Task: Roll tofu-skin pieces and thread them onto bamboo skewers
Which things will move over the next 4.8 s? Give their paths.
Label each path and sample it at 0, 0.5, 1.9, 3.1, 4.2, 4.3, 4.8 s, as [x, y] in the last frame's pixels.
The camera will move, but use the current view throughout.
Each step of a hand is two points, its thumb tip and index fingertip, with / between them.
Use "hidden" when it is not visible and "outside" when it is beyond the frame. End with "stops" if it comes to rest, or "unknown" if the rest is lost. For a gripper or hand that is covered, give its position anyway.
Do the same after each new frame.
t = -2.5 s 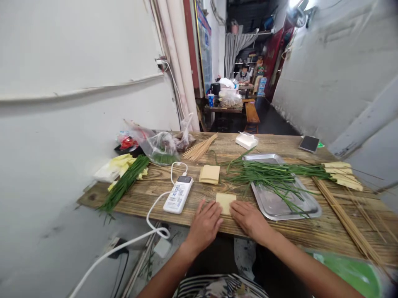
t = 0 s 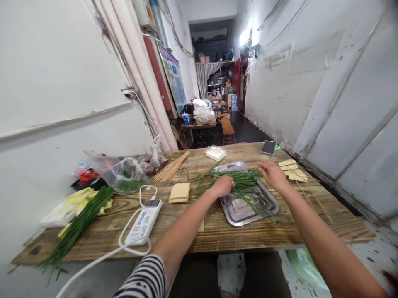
small bunch of green chives: [239, 184] [239, 190] [234, 189] [237, 202] stops
left hand: [233, 183]/[234, 189] [241, 188]/[237, 196] [239, 176]/[242, 179] [248, 185]/[254, 191] [247, 182]/[249, 187] stops
right hand: [259, 169]/[254, 166] [244, 180]/[249, 189] [244, 182]/[245, 191] [254, 172]/[249, 167] [249, 178]/[249, 184] [252, 175]/[250, 177] [252, 175]/[248, 175]

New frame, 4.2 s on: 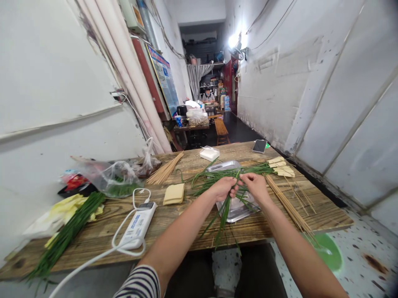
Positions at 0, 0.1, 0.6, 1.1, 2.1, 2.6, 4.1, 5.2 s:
right hand: [240, 175]/[240, 181] [243, 172]/[241, 175] [243, 172]/[239, 172] [238, 182]/[238, 185] [243, 177]/[242, 177] [252, 159]/[253, 162] [236, 200]/[234, 204] [236, 180]/[245, 186]

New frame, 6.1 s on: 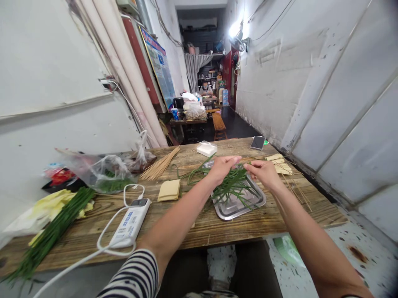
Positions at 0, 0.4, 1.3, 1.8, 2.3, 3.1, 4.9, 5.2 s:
small bunch of green chives: [231, 179] [232, 183] [230, 186] [215, 193] [219, 191] [208, 190] [186, 202] [185, 209]
left hand: [238, 158]/[241, 158] [243, 159]/[248, 159] [227, 183]/[228, 191] [225, 193]/[219, 203] [217, 183]/[219, 193] [212, 195]/[210, 205] unknown
right hand: [244, 165]/[251, 173] [239, 164]/[243, 173] [240, 180]/[238, 176] [232, 193]/[232, 197] [215, 182]/[221, 187] [213, 196]/[211, 192] [189, 211]/[182, 200] [191, 215]/[181, 211]

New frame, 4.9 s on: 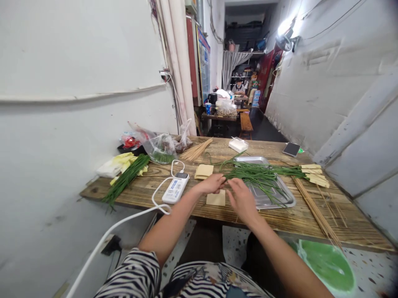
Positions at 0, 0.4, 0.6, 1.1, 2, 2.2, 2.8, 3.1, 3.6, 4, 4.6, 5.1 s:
small bunch of green chives: [226, 182] [222, 188] [220, 191] [217, 198] [217, 200] [218, 200] hidden hidden hidden hidden hidden hidden
right hand: [227, 190]/[222, 180] [227, 194]/[219, 189] [226, 194]/[218, 191] [222, 202]/[216, 198] [221, 202]/[221, 205] [221, 201]/[222, 204] [220, 203]/[221, 207] [220, 200]/[224, 206] [219, 202]/[221, 208] [221, 200]/[222, 205] [219, 202]/[220, 203] [219, 205]/[219, 206]

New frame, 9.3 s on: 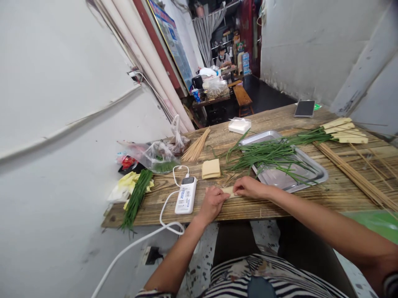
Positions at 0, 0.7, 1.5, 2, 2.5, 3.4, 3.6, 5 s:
right hand: [236, 194]/[235, 196] [235, 197]/[238, 199] [234, 195]/[237, 196] [231, 194]/[236, 196] [230, 194]/[232, 196] [230, 191]/[234, 192] [231, 191]/[231, 191] [367, 178]/[374, 189]

